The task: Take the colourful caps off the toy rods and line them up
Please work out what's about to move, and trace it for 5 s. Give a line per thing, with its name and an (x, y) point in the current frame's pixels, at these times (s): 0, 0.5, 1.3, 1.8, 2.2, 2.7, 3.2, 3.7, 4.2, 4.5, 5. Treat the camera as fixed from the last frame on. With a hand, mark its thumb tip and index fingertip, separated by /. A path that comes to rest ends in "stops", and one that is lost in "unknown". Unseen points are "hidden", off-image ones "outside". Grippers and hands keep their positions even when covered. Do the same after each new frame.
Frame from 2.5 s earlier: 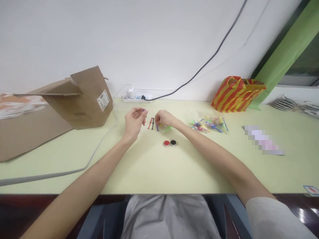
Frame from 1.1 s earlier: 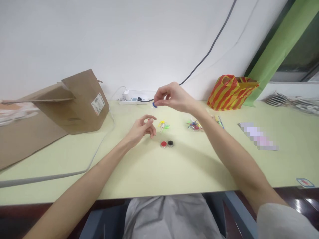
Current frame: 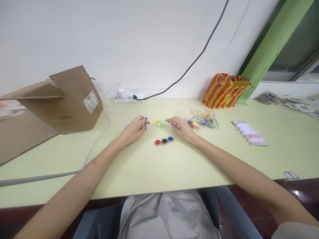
green cap: (162, 124) (164, 121) (156, 130) (156, 133) (151, 133) (163, 135) (165, 138) (163, 142) (141, 121) (142, 127) (140, 122)
green toy rod: (161, 125) (163, 122) (161, 129) (158, 134) (154, 134) (164, 134) (166, 137) (165, 137) (171, 109) (147, 118) (146, 120)
left hand: (146, 126)/(151, 125) (153, 126)/(158, 120) (161, 135)/(158, 136) (159, 139)/(157, 141) (157, 138)/(147, 141) (166, 139)/(159, 141) (168, 141)/(162, 143) (164, 143)/(156, 146) (147, 120)/(144, 124) (144, 127)/(142, 128) (145, 124)/(141, 125)
right hand: (172, 124)/(164, 122) (169, 121)/(166, 120) (159, 133)/(157, 133) (161, 138)/(159, 138) (157, 136)/(155, 138) (166, 137)/(165, 139) (169, 139)/(169, 141) (163, 140)/(168, 141) (164, 104)/(167, 108) (150, 116)/(150, 116) (149, 114)/(148, 120)

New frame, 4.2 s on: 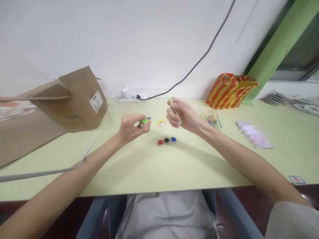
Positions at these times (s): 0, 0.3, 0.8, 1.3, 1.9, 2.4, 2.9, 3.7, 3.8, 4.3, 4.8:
green cap: (145, 121) (145, 127) (144, 122) (159, 135) (177, 130) (179, 138) stops
yellow cap: (161, 121) (161, 121) (161, 121) (161, 121) (161, 121) (161, 121) (161, 121) (169, 121) (168, 125) (163, 131) (153, 128)
green toy rod: (175, 111) (151, 117) (150, 119) (144, 122) (144, 122) (144, 122) (146, 122) (148, 121) stops
yellow toy rod: (159, 123) (159, 123) (159, 123) (159, 123) (159, 123) (159, 123) (159, 123) (170, 117) (169, 122) (164, 130) (169, 131)
left hand: (151, 120)/(148, 124) (147, 127)/(145, 128) (148, 123)/(145, 125) (164, 143)/(156, 139) (141, 122)/(140, 123) (142, 126)/(140, 128) (144, 125)/(146, 124) (154, 125)/(157, 119) (163, 132)/(165, 122) (163, 136)/(161, 136) (154, 129)/(148, 130)
right hand: (168, 105)/(171, 109) (153, 115)/(153, 116) (152, 114)/(152, 119) (161, 138)/(161, 136) (180, 132)/(180, 132) (179, 137)/(181, 137) (169, 120)/(164, 119) (169, 116)/(170, 119) (167, 123)/(170, 126) (162, 131)/(167, 134) (166, 125)/(167, 127)

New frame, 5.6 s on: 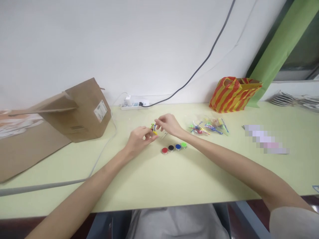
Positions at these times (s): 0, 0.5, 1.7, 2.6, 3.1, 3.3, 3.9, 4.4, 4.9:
yellow cap: (155, 133) (168, 143) (189, 145) (189, 152) (189, 157) stops
left hand: (158, 137)/(152, 139) (171, 149)/(165, 147) (169, 152)/(174, 145) (186, 159)/(200, 149) (183, 170)/(199, 155) (170, 148)/(180, 142) (158, 136)/(167, 129) (158, 139)/(167, 131) (160, 141)/(169, 133)
right hand: (155, 121)/(156, 128) (171, 142)/(170, 140) (191, 140)/(190, 142) (192, 123)/(189, 125) (184, 130)/(179, 124) (183, 130)/(177, 122) (178, 136)/(170, 134) (178, 137)/(167, 131) (178, 138)/(167, 132)

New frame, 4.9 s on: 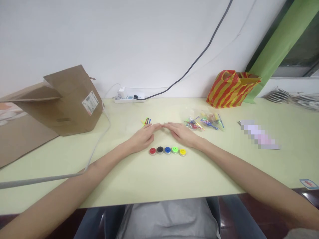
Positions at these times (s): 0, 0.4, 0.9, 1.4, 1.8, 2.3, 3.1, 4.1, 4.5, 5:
white cap: (162, 125) (162, 125) (161, 124) (159, 122) (160, 124) (161, 122) (161, 130) (163, 134) (163, 138) (159, 143)
white toy rod: (163, 128) (165, 127) (162, 125) (162, 124) (159, 123) (159, 118) (162, 127) (164, 132) (165, 136) (168, 136)
left hand: (153, 136)/(164, 127) (152, 136)/(162, 125) (152, 132)/(160, 129) (154, 134)/(160, 125) (153, 134)/(161, 123) (160, 133)/(163, 118) (162, 132)/(163, 129) (163, 135)/(163, 136) (163, 141)/(159, 143) (160, 143)/(159, 144)
right hand: (172, 133)/(162, 127) (173, 133)/(163, 125) (172, 133)/(162, 123) (173, 135)/(161, 121) (173, 134)/(160, 122) (166, 134)/(160, 120) (162, 131)/(162, 126) (165, 135)/(166, 136) (164, 139)/(170, 142) (167, 140)/(170, 144)

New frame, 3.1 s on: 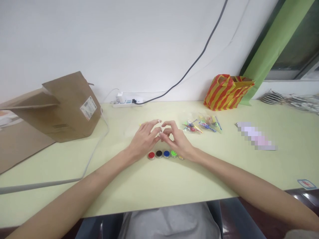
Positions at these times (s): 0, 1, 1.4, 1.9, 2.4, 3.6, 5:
white cap: (160, 133) (162, 137) (162, 141) (158, 147) (145, 128) (142, 123) (144, 126)
white toy rod: (161, 131) (163, 136) (164, 140) (167, 140) (170, 132) (150, 129) (150, 129)
left hand: (161, 136)/(162, 133) (162, 139)/(162, 139) (162, 145)/(159, 147) (159, 147)/(158, 148) (146, 130)/(148, 127) (145, 127)/(145, 125) (146, 128)/(146, 128)
right hand: (161, 135)/(161, 129) (164, 139)/(166, 140) (164, 143)/(169, 145) (166, 144)/(170, 148) (169, 128)/(170, 131) (158, 132)/(154, 128) (158, 132)/(151, 129)

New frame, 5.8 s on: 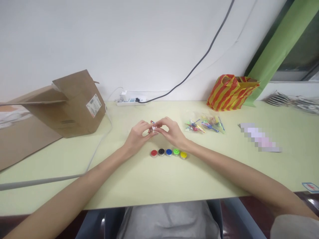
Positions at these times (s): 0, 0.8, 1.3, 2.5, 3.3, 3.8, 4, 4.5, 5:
red cap: (154, 153) hidden hidden hidden hidden hidden hidden (144, 148) hidden
black cap: (161, 151) hidden hidden hidden hidden (152, 150) (151, 149) stops
blue cap: (169, 152) (169, 152) (169, 152) (159, 150) stops
green cap: (176, 152) (176, 152) (176, 152) (166, 149) stops
yellow cap: (184, 155) (184, 155) (183, 154) (173, 149) (172, 150) stops
white cap: (154, 129) (190, 157) (188, 153) (179, 148) (180, 147) (179, 148) stops
left hand: (158, 133)/(158, 129) (173, 159)/(180, 151) (175, 160)/(174, 152) (167, 153)/(170, 150) (166, 152)/(170, 150) (164, 159)/(157, 150) (163, 159)/(157, 151) (155, 157)/(151, 150) (159, 161)/(159, 148)
right hand: (154, 128)/(153, 128) (189, 162)/(190, 152) (183, 166)/(180, 150) (176, 156)/(177, 150) (181, 155)/(179, 149) (173, 160)/(173, 150) (170, 159)/(172, 150) (173, 159)/(173, 149) (178, 158)/(177, 150)

